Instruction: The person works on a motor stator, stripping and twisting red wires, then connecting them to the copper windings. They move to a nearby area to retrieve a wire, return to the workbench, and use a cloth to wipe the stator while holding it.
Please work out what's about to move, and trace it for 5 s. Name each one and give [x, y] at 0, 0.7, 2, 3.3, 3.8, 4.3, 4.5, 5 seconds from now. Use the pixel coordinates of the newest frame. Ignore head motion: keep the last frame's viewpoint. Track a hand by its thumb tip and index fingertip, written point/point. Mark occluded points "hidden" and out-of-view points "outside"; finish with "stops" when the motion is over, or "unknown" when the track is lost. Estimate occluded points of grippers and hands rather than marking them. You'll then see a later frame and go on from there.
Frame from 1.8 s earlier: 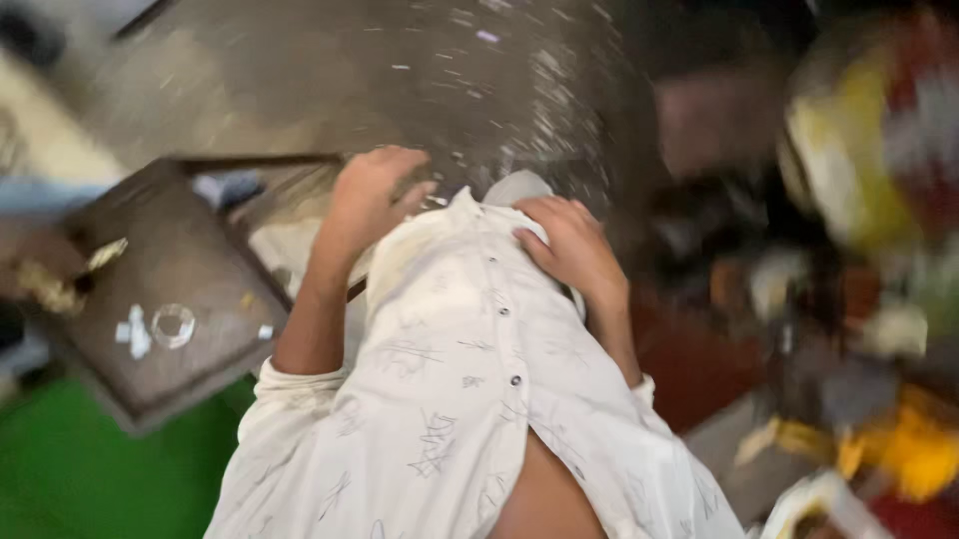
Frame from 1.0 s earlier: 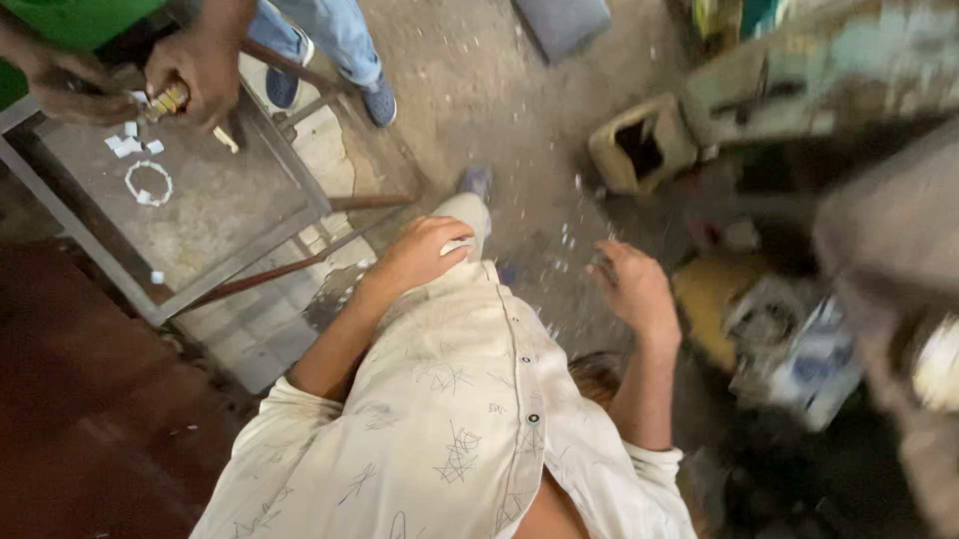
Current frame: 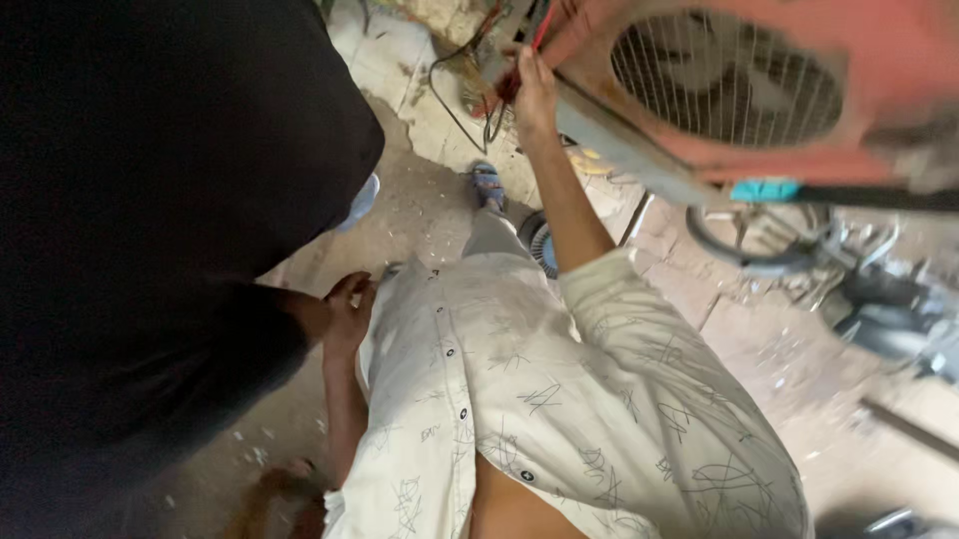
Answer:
red twin wire lead: [539, 33] [427, 116] [427, 350] [386, 206] [380, 196] [397, 187] [402, 189] [441, 202]
left hand: [371, 284]/[366, 274] [428, 319]/[415, 307] [417, 351]/[424, 357] [385, 229]/[405, 236] [383, 222]/[402, 223] [397, 212]/[416, 217] [404, 217]/[421, 221] [443, 225]/[460, 226]
right hand: [525, 27]/[495, 35] [441, 140]/[427, 147] [447, 356]/[443, 347] outside unknown

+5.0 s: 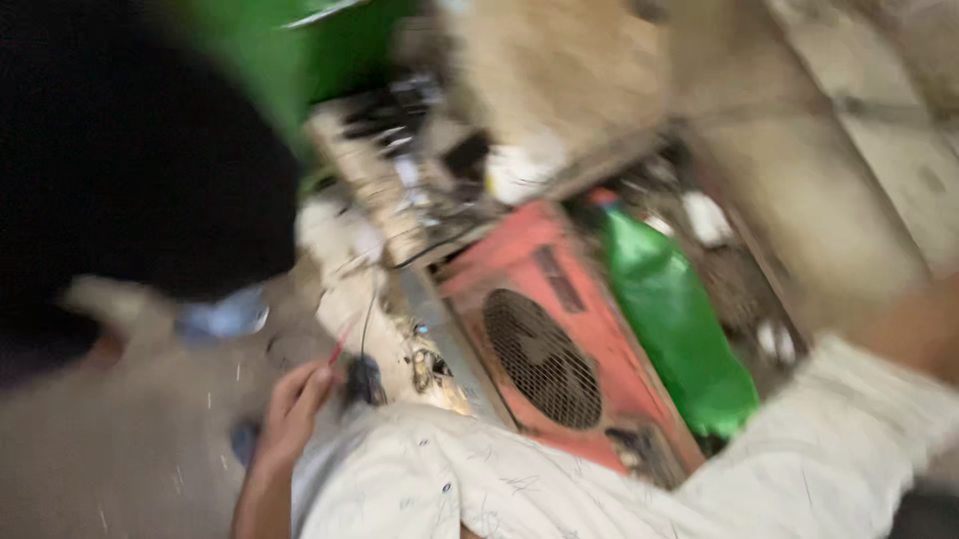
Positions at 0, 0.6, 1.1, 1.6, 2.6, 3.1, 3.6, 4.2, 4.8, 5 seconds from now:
red twin wire lead: [336, 353] outside outside outside hidden hidden hidden hidden hidden hidden
left hand: [325, 372]/[339, 382] outside outside outside unknown
right hand: [862, 121]/[916, 86] [251, 337]/[202, 325] outside outside unknown

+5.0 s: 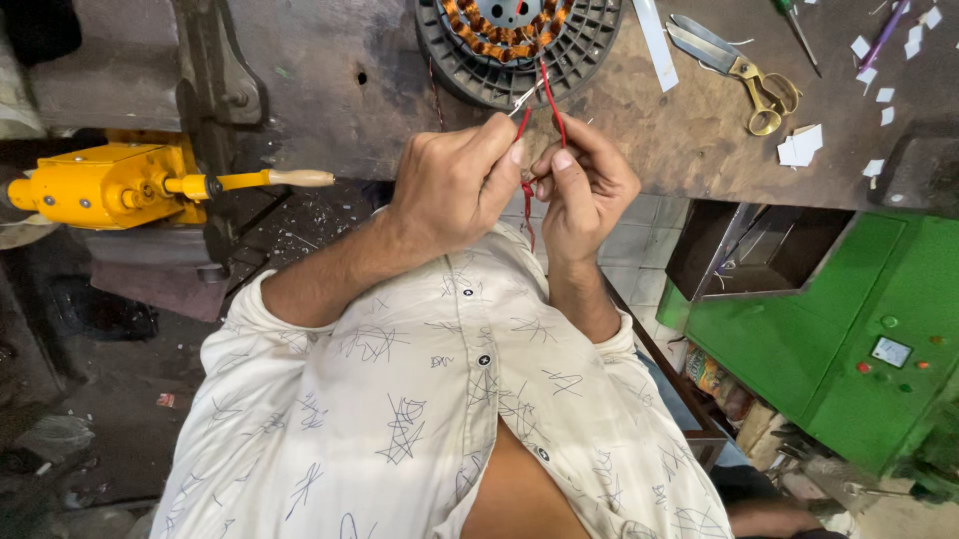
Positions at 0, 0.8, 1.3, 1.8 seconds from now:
red twin wire lead: [527, 186] [517, 182] [529, 177] [550, 128]
left hand: [516, 146]/[498, 158] [485, 127]/[474, 156] [492, 120]/[481, 145] [491, 107]/[482, 138]
right hand: [564, 155]/[569, 120] [555, 153]/[564, 117] [559, 153]/[573, 118] [581, 99]/[618, 59]

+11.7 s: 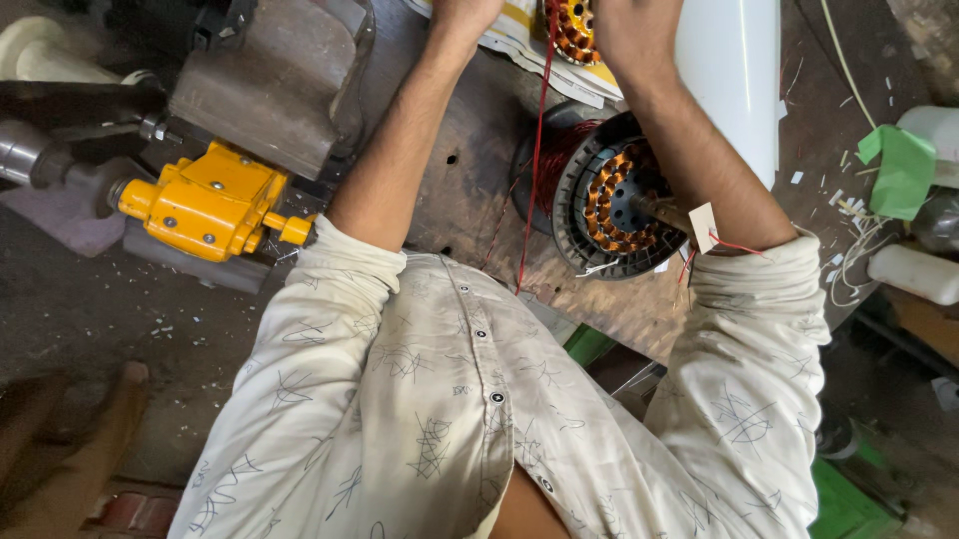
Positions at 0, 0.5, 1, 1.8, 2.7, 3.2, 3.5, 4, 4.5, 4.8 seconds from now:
red twin wire lead: hidden hidden [578, 69] [459, 269] [362, 277] [281, 346] [277, 326] [308, 313] [536, 360] [613, 358]
small copper-wound stator with tag: hidden hidden hidden hidden hidden [468, 99] [460, 175] [455, 231] [591, 313] [628, 333]

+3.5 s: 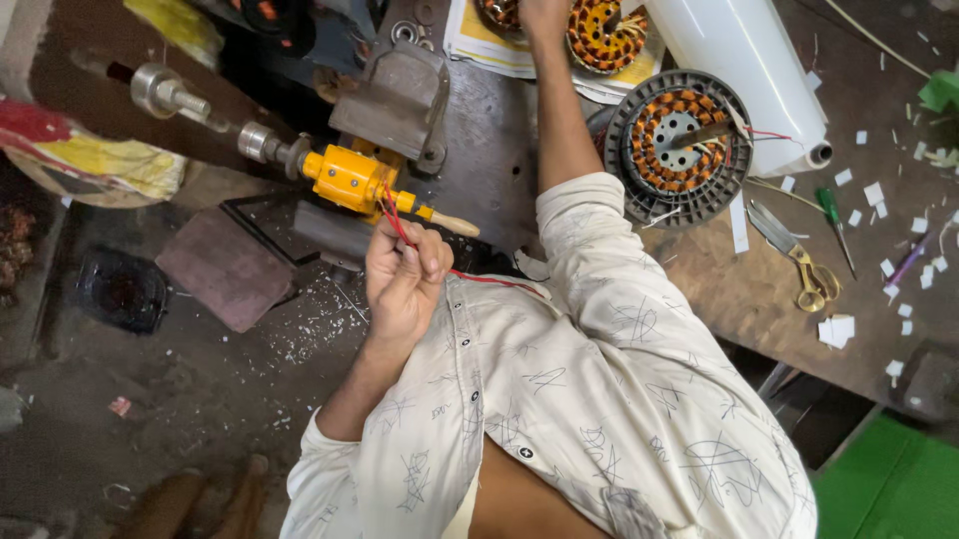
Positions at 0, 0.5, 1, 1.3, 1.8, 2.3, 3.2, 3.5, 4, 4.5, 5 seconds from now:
red twin wire lead: [405, 240] [426, 225] [624, 300] [711, 318] [699, 317] [703, 307] [695, 312] [696, 311] [679, 316] [677, 321] [693, 331]
small copper-wound stator with tag: [528, 121] [531, 212] [680, 297] [724, 302] [715, 293] [710, 298] [709, 304] [718, 304] [703, 300] [701, 295] [718, 310]
left hand: [409, 251]/[416, 238] [423, 242]/[436, 224] [624, 319]/[631, 324] [738, 300]/[745, 259] [727, 293]/[737, 261] [725, 299]/[731, 276] [698, 312]/[729, 281] [705, 312]/[720, 286] [690, 307]/[702, 294] [684, 306]/[687, 300] [708, 316]/[713, 307]

